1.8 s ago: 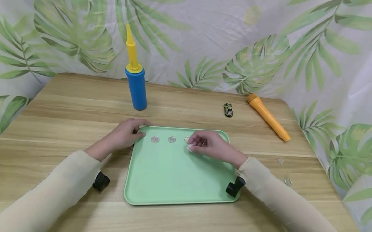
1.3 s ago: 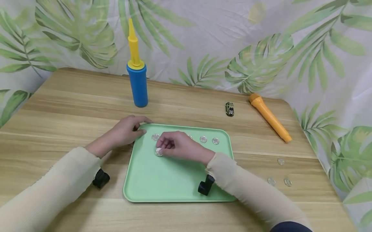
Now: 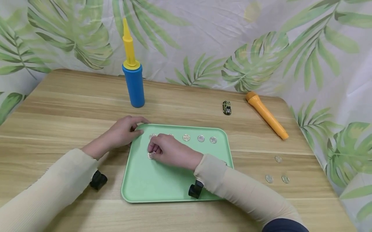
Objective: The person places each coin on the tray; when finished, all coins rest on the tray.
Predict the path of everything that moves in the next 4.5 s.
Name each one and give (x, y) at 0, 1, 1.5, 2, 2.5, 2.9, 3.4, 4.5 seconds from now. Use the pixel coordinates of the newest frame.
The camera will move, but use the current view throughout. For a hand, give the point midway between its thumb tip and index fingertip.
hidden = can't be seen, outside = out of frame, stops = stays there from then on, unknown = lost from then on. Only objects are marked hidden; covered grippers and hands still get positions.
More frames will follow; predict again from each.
right hand: (144, 154) (192, 149) (233, 150) (261, 153) (266, 156) (268, 155) (267, 154) (253, 149)

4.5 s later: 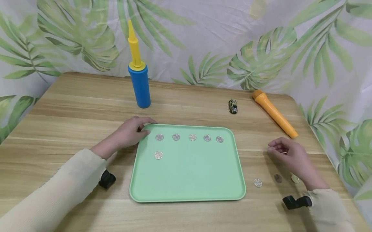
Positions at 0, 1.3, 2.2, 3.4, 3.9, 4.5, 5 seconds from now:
silver coin: hidden (189, 153) (177, 155) stops
right hand: (260, 148) (181, 152) (169, 154) (221, 154) (242, 174) (244, 180) (244, 179)

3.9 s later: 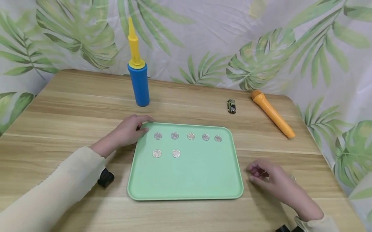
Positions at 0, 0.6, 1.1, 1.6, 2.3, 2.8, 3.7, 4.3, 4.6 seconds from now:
silver coin: (255, 182) (254, 182) hidden hidden (217, 149) (195, 152) (192, 154) stops
right hand: (240, 173) (242, 179) (242, 178) (243, 164) (210, 149) (188, 152) (184, 153) (188, 151) (203, 151)

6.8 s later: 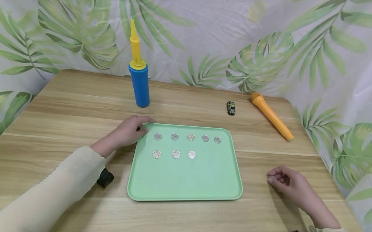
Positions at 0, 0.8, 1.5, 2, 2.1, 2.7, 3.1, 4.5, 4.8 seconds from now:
silver coin: (271, 179) (243, 155) (208, 154) stops
right hand: (260, 177) (235, 155) (202, 154) (198, 153) (199, 153) (203, 151) (219, 150) (277, 173) (280, 174)

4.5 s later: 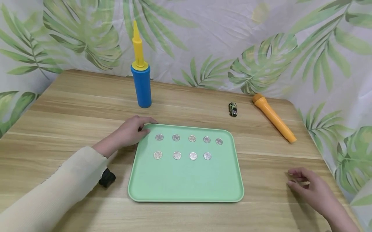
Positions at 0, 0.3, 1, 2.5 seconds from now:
silver coin: hidden (293, 183) (293, 182) (248, 157)
right hand: (279, 176) (282, 177) (282, 177) (239, 155)

